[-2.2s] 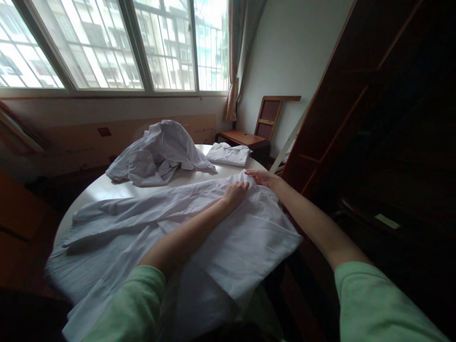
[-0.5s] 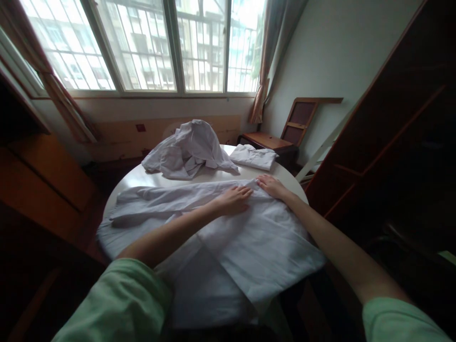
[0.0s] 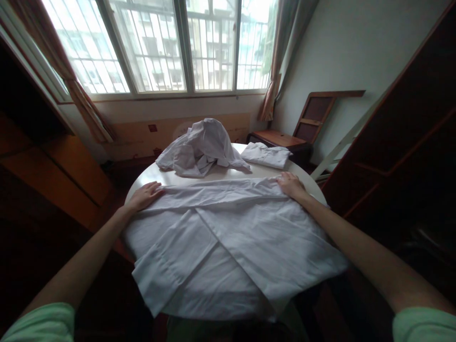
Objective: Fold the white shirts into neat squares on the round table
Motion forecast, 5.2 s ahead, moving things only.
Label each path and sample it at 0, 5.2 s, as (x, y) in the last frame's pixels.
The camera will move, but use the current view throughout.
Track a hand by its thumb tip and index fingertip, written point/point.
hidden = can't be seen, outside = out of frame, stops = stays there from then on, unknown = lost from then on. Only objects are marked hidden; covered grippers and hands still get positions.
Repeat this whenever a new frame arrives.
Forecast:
right hand: (276, 180)/(279, 175) (184, 211)/(181, 212)

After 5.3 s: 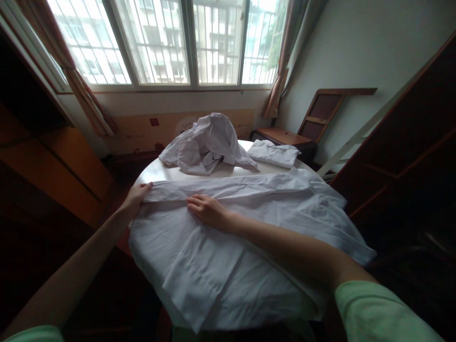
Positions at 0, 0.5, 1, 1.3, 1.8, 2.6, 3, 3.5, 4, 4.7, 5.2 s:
left hand: (154, 185)/(153, 188) (159, 187)/(151, 183) (179, 200)/(187, 197) (178, 184)/(179, 186) (178, 185)/(180, 183) (178, 186)/(182, 184) (177, 183)/(179, 182) (174, 181)/(175, 182) (184, 190)/(184, 188) (190, 187)/(184, 188) (190, 190)/(187, 189)
right hand: (193, 210)/(190, 213) (195, 205)/(194, 207) (209, 184)/(208, 195) (210, 212)/(210, 211) (195, 201)/(190, 194) unknown

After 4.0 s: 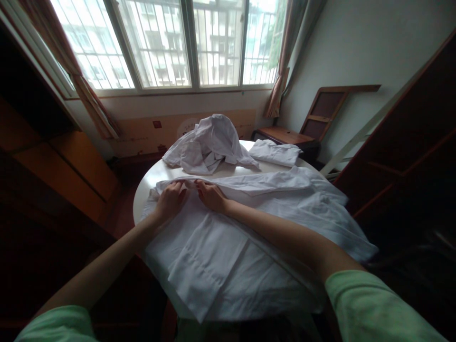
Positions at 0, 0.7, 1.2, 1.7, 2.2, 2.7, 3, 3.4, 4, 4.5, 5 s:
left hand: (187, 189)/(187, 187) (193, 187)/(188, 188) (193, 189)/(190, 188) (192, 191)/(192, 193) (184, 187)/(185, 191) (177, 180)/(174, 182) (175, 179)/(171, 182) (174, 182)/(173, 183) (178, 196)/(177, 191) (168, 195)/(170, 196) (168, 194)/(169, 195)
right hand: (200, 191)/(194, 185) (200, 191)/(194, 181) (200, 191)/(194, 183) (200, 194)/(193, 188) (201, 194)/(194, 186) (196, 196)/(183, 191) (197, 194)/(192, 192) (196, 197)/(195, 198) stops

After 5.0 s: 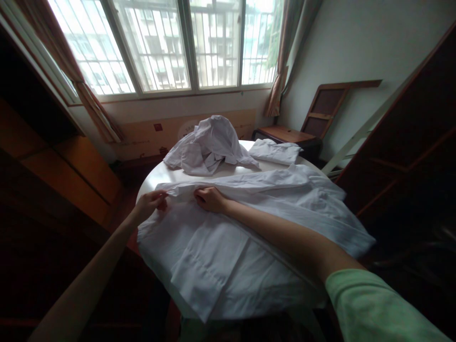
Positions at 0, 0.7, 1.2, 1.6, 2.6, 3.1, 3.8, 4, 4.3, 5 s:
left hand: (169, 195)/(170, 197) (178, 201)/(169, 202) (180, 198)/(178, 195) (181, 196)/(179, 190) (185, 181)/(183, 182) (202, 196)/(209, 193) (214, 194)/(216, 189) (216, 196)/(219, 188) (208, 190)/(210, 184) (197, 185)/(205, 178)
right hand: (197, 199)/(196, 201) (196, 200)/(197, 202) (196, 200)/(196, 201) (201, 190)/(195, 182) (206, 176)/(202, 177) (201, 174)/(203, 175) (203, 182)/(200, 182) (205, 179)/(197, 175) (206, 178)/(198, 174) (208, 170)/(203, 170)

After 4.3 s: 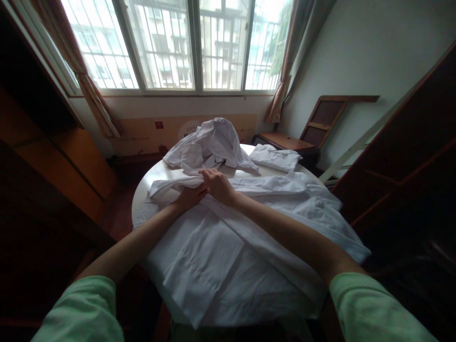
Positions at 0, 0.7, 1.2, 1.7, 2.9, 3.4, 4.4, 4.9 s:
white shirt: (246, 235) (249, 234) (249, 234) (250, 234) (247, 235) (241, 234) (229, 235) (229, 216)
left hand: (206, 191)/(209, 186) (196, 186)/(204, 180) (205, 181)/(209, 181) (208, 190)/(211, 189) (151, 191)/(148, 190) (204, 188)/(204, 181) unknown
right hand: (206, 180)/(198, 175) (209, 171)/(203, 171) (208, 169)/(202, 168) (207, 174)/(202, 175) (203, 203)/(202, 207) (212, 191)/(206, 191) (288, 181)/(291, 177) unknown

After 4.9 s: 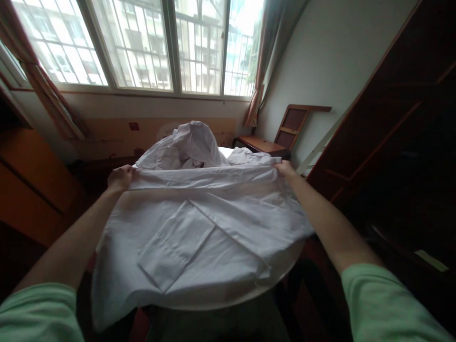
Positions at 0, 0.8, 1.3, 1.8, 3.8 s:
white shirt: (207, 220) (205, 224) (206, 223) (208, 225) (210, 200)
left hand: (136, 171)/(132, 174) (140, 179)/(132, 174) (168, 299)/(190, 255) (115, 296)/(142, 273) (100, 205)/(98, 211)

